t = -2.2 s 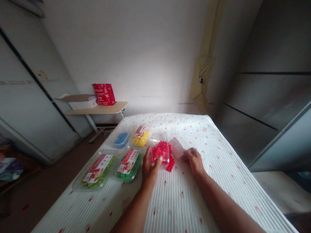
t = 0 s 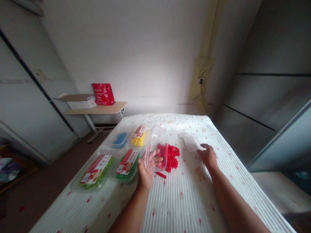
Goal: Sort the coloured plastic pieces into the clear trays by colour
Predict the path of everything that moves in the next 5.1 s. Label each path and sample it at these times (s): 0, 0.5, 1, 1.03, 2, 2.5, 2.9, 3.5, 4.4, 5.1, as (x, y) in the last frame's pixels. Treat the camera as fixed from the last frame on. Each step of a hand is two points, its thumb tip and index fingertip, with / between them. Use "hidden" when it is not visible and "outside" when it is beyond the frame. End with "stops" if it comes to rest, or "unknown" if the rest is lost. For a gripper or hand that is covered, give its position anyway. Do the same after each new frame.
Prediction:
clear plastic tray (red pieces' tray): (156, 149) (157, 150) (160, 151) (160, 151) (199, 123) (198, 127) (196, 128) stops
clear labelled lid (red pieces' lid): (190, 143) (201, 159) (207, 187) (207, 187) (207, 187) (207, 187) (207, 187) (206, 183) (213, 177) (213, 177)
clear plastic tray (green discs' tray): (127, 167) (127, 167) (127, 167) (127, 167) (127, 167) (127, 167) (127, 167) (129, 166) (133, 179) (134, 177)
clear labelled lid (green discs' lid): (127, 162) (127, 162) (127, 162) (127, 162) (127, 162) (127, 162) (127, 162) (128, 162) (132, 174) (135, 168)
bunch of green plastic discs: (127, 168) (127, 168) (127, 168) (127, 168) (127, 168) (127, 168) (127, 168) (130, 167) (134, 181) (134, 177)
left hand: (138, 158)/(151, 147) (139, 158)/(153, 148) (141, 158)/(156, 149) (142, 158)/(156, 149) (150, 157)/(153, 150) (156, 160)/(158, 153) (141, 162)/(144, 157) (131, 179)/(126, 165) (123, 200)/(126, 181) (113, 171)/(113, 159)
right hand: (199, 150)/(200, 146) (214, 165)/(208, 157) (197, 151)/(196, 152) (193, 153)/(192, 151) (207, 131)/(207, 128) (208, 130)/(210, 129) (202, 161)/(198, 154) (204, 194)/(195, 171) (164, 172)/(156, 169) (147, 170)/(147, 172)

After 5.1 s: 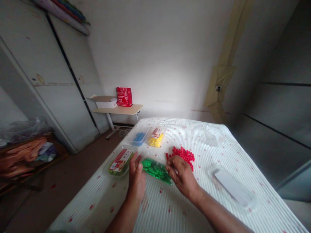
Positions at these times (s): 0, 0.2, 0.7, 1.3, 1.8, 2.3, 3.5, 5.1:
clear plastic tray (green discs' tray): (156, 171) (164, 167) (161, 168) (163, 171) (164, 170) (164, 170) (177, 151) (162, 162)
clear labelled lid (green discs' lid): (156, 164) (165, 160) (164, 163) (166, 165) (166, 164) (171, 162) (196, 144) (188, 154)
bunch of green plastic discs: (156, 171) (164, 167) (161, 168) (163, 171) (164, 170) (164, 171) (185, 170) (186, 171)
left hand: (139, 163)/(138, 153) (153, 159)/(153, 154) (157, 159)/(156, 154) (159, 160)/(159, 158) (159, 160)/(155, 155) (158, 160)/(156, 157) (175, 141)/(165, 134) (151, 149)/(163, 146)
right hand: (169, 166)/(168, 168) (175, 161)/(174, 163) (174, 174)/(176, 174) (177, 176)/(179, 180) (178, 170)/(177, 175) (182, 162)/(181, 169) (214, 150)/(210, 151) unknown

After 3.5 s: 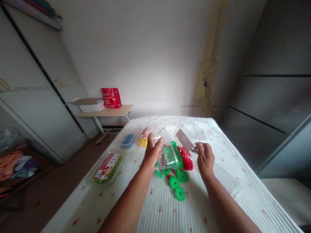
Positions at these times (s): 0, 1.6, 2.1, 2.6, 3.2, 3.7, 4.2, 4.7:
clear plastic tray (green discs' tray): (164, 150) (151, 163) (152, 163) (152, 164) (158, 160) (180, 140) (189, 127) (187, 128)
clear labelled lid (green discs' lid): (185, 140) (177, 151) stops
left hand: (161, 140)/(152, 133) (138, 151)/(152, 146) (139, 151)/(154, 146) (141, 151)/(156, 147) (144, 152)/(155, 145) (144, 152)/(152, 145) stops

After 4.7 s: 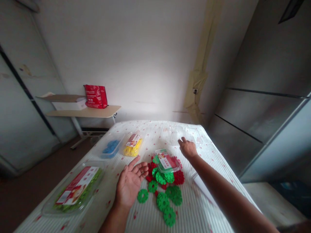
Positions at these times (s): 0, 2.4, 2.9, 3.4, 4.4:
clear labelled lid (green discs' lid): (167, 161) (209, 189) (204, 189) (211, 201) (219, 226)
right hand: (182, 144)/(180, 144) (218, 192)/(221, 181) (201, 191)/(198, 176) (216, 207)/(212, 187) (127, 157)/(127, 151)

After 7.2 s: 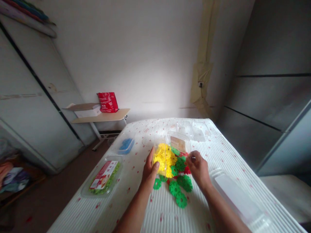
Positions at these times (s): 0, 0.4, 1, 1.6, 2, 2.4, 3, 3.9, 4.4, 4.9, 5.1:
clear plastic tray (yellow discs' tray): (164, 160) (163, 159) (166, 159) (157, 154) (152, 152) (158, 151) (159, 154) (158, 132) (166, 131) (159, 132) (157, 133)
clear labelled lid (yellow discs' lid): (178, 144) (178, 143) (178, 143) (179, 141) (172, 141) (169, 145) (170, 146) (216, 150) (227, 175) (227, 181) (229, 184)
bunch of yellow plastic discs: (165, 160) (175, 172) (177, 180) stops
left hand: (158, 162)/(155, 149) (161, 165)/(154, 148) (167, 173)/(159, 151) (156, 169)/(149, 149) (136, 157)/(145, 147) (144, 157)/(147, 148) (146, 158)/(146, 149) (152, 134)/(149, 132) (158, 131)/(156, 131) (153, 135)/(152, 134) (152, 138)/(149, 135)
right hand: (188, 158)/(190, 161) (189, 157)/(190, 160) (189, 157)/(191, 161) (189, 156)/(191, 160) (179, 159)/(183, 161) (171, 164)/(174, 165) (171, 166)/(174, 169) (235, 165)/(242, 154) (249, 197)/(249, 193) (245, 188)/(244, 186) (240, 177)/(238, 177)

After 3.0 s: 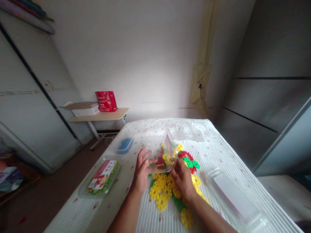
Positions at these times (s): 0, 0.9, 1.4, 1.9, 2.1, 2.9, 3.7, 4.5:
clear plastic tray (yellow discs' tray): (158, 154) (157, 132) (165, 131) (158, 132) stops
clear labelled lid (yellow discs' lid): (170, 146) (216, 150) (227, 179) (227, 184) (228, 187) (231, 198) (227, 192) (130, 198)
left hand: (146, 158)/(145, 148) (151, 134)/(148, 132) (157, 131)/(155, 131) (152, 134)/(151, 133) (151, 138)/(149, 135) (208, 229)/(205, 207) outside/(215, 193) (121, 197)/(120, 184)
right hand: (171, 166)/(174, 169) (234, 165)/(241, 155) (248, 197)/(247, 193) (244, 188)/(242, 186) (238, 178)/(236, 178) (239, 190)/(241, 190) unknown

